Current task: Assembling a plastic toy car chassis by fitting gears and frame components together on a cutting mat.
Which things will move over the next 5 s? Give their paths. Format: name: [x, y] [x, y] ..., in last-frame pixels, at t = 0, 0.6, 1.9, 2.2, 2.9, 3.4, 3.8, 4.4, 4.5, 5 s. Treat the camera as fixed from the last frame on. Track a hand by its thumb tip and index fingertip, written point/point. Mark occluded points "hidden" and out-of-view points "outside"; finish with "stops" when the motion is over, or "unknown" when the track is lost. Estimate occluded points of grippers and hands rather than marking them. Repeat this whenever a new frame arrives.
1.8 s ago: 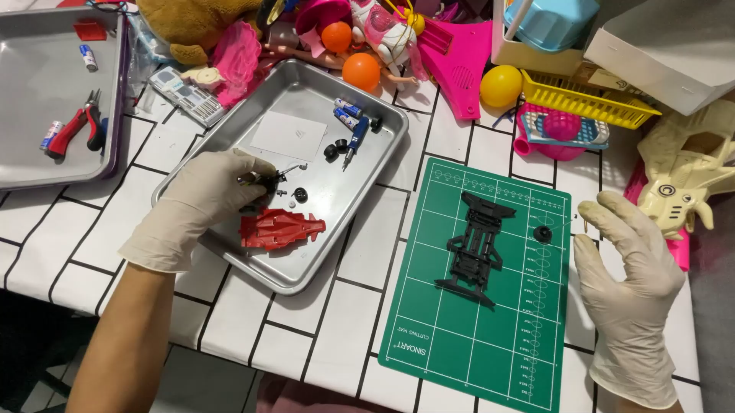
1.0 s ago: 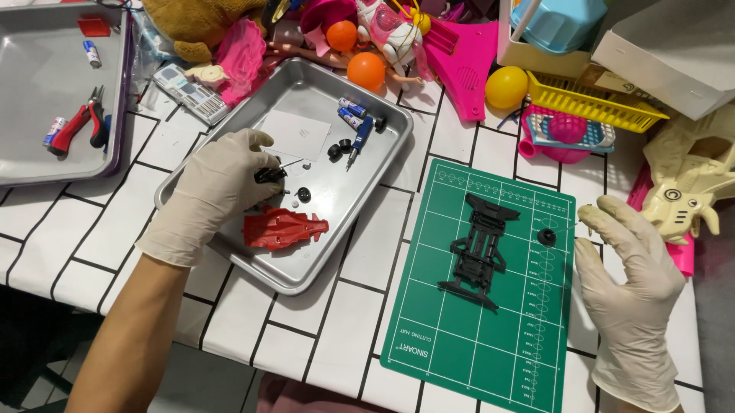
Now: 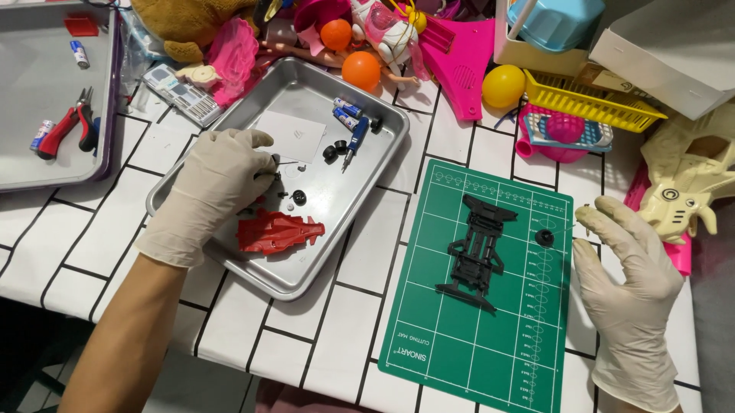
left hand: [269, 176]/[267, 165] [436, 244]/[439, 240] [458, 299]/[464, 240] [458, 299]/[463, 241] [461, 301]/[462, 243] stops
right hand: [580, 235]/[589, 213] [502, 263]/[513, 255] [500, 221]/[490, 212] [495, 221]/[485, 212] [493, 220]/[482, 214] [491, 221]/[479, 216] [495, 228]/[480, 215] [490, 234]/[473, 215] [496, 231]/[475, 213] [523, 232]/[495, 202]

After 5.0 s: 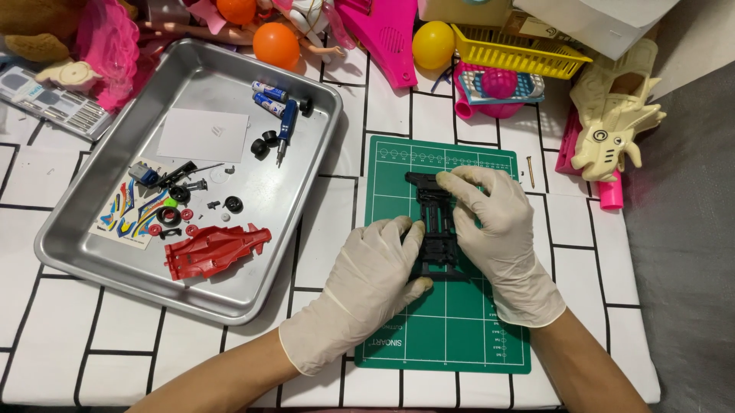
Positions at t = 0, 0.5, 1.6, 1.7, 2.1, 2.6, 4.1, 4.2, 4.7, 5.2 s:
black plastic car chassis: [436, 227] [436, 231] [436, 231] [436, 231] [436, 231] [436, 231] [436, 235] [435, 239] stops
tiny dark chassis piece: [214, 204] [214, 204] hidden hidden hidden [316, 210] hidden hidden hidden hidden
left hand: [427, 282]/[418, 225] [435, 266]/[442, 209] [205, 203]/[215, 195] [206, 206]/[217, 195] [210, 204]/[217, 196] [310, 219]/[309, 210] [428, 289]/[433, 236] [425, 294]/[431, 242] [450, 298]/[418, 199] [450, 297]/[422, 201]
right hand: [472, 201]/[441, 176] [478, 199]/[459, 187] [489, 203]/[471, 197] [490, 202]/[472, 196] [488, 202]/[472, 195] [448, 230]/[454, 216] [456, 195]/[450, 190] [450, 197]/[445, 192] [441, 205]/[434, 195] [439, 202]/[433, 197]

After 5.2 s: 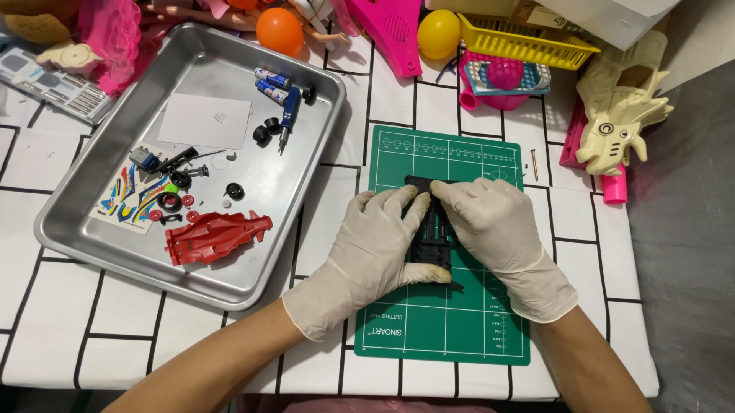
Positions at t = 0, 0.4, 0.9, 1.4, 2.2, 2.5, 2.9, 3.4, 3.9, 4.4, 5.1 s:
left hand: [451, 288]/[425, 191] [438, 278]/[428, 198] [436, 277]/[427, 198] [436, 276]/[425, 194] [421, 212]/[412, 162] [415, 214]/[407, 172] [427, 215]/[410, 177] [417, 206]/[409, 179] [415, 206]/[412, 180] [415, 206]/[412, 177] [414, 212]/[412, 181]
right hand: [443, 192]/[436, 187] [445, 192]/[430, 185] [444, 191]/[427, 186] [435, 191]/[429, 190] [438, 192]/[431, 189] [438, 191]/[430, 191] [436, 196]/[430, 201] [432, 194]/[429, 203] [436, 193]/[425, 200] [437, 209]/[437, 195] [437, 209]/[432, 204]

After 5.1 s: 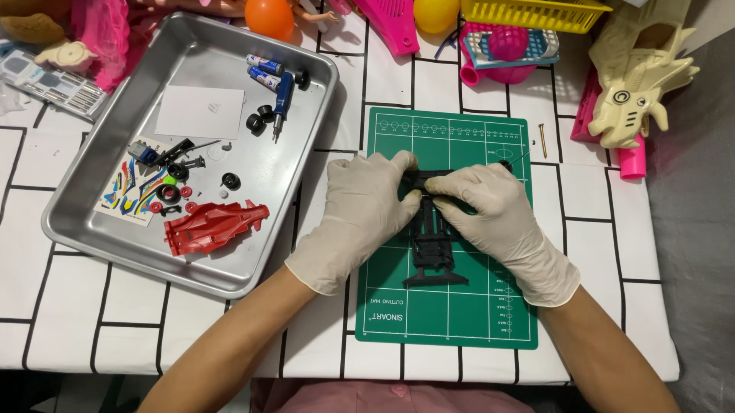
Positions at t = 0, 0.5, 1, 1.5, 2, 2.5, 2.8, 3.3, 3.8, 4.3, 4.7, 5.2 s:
left hand: [411, 196]/[409, 164] [390, 173]/[423, 138] [399, 189]/[408, 139] [423, 177]/[422, 159] [395, 182]/[407, 160] [411, 207]/[419, 168] [411, 208]/[417, 166] [417, 195]/[427, 161] [435, 202]/[436, 188] [432, 192]/[430, 183] [407, 190]/[414, 167] [414, 188]/[417, 164]
right hand: [434, 192]/[427, 187] [435, 198]/[430, 191] [439, 197]/[436, 185] [437, 196]/[441, 183] [437, 195]/[439, 183] [439, 193]/[432, 191] [437, 202]/[429, 204] [452, 194]/[445, 188] [441, 198]/[445, 184] [445, 190]/[446, 181] [439, 191]/[434, 188] [437, 193]/[434, 192]

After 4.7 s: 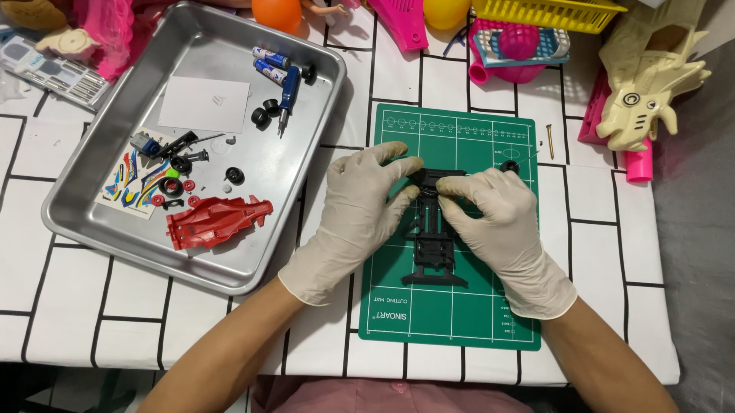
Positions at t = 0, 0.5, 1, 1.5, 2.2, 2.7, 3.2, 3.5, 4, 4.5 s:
left hand: [413, 189]/[421, 165] [420, 187]/[424, 162] [425, 188]/[425, 159] [429, 186]/[429, 159] [428, 187]/[430, 161] [429, 189]/[430, 164] [429, 171]/[436, 150] [417, 169]/[434, 138] [219, 162]/[238, 128] [225, 173]/[226, 147]
right hand: [446, 190]/[441, 187] [443, 191]/[441, 191] [441, 194]/[440, 187] [456, 190]/[455, 179] [442, 195]/[440, 180] [443, 195]/[440, 180] [471, 180]/[464, 168] [466, 191]/[461, 176] [478, 198]/[468, 190] [605, 156]/[598, 138]

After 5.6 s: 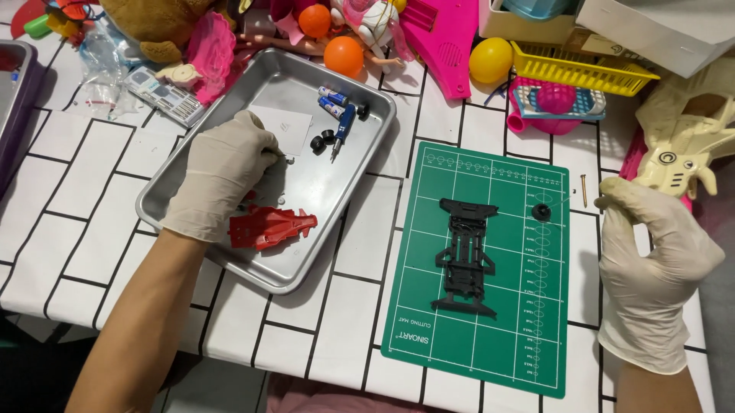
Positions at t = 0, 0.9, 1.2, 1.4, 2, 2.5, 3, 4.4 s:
thin metal axle rod: [284, 156] hidden hidden hidden [476, 225] [470, 231] [472, 237] [474, 243]
left hand: [272, 156]/[273, 154] [445, 200]/[446, 196] [476, 233]/[478, 231] [479, 239]/[479, 233] [467, 241]/[463, 212] [471, 245]/[466, 219] [469, 250]/[467, 224] [475, 252]/[471, 229]
right hand: [618, 187]/[613, 183] [489, 244]/[500, 221] [467, 262]/[491, 235] [465, 255]/[484, 238] [490, 246]/[483, 218] [481, 252]/[479, 235] [493, 246]/[480, 235] [485, 251]/[474, 240]

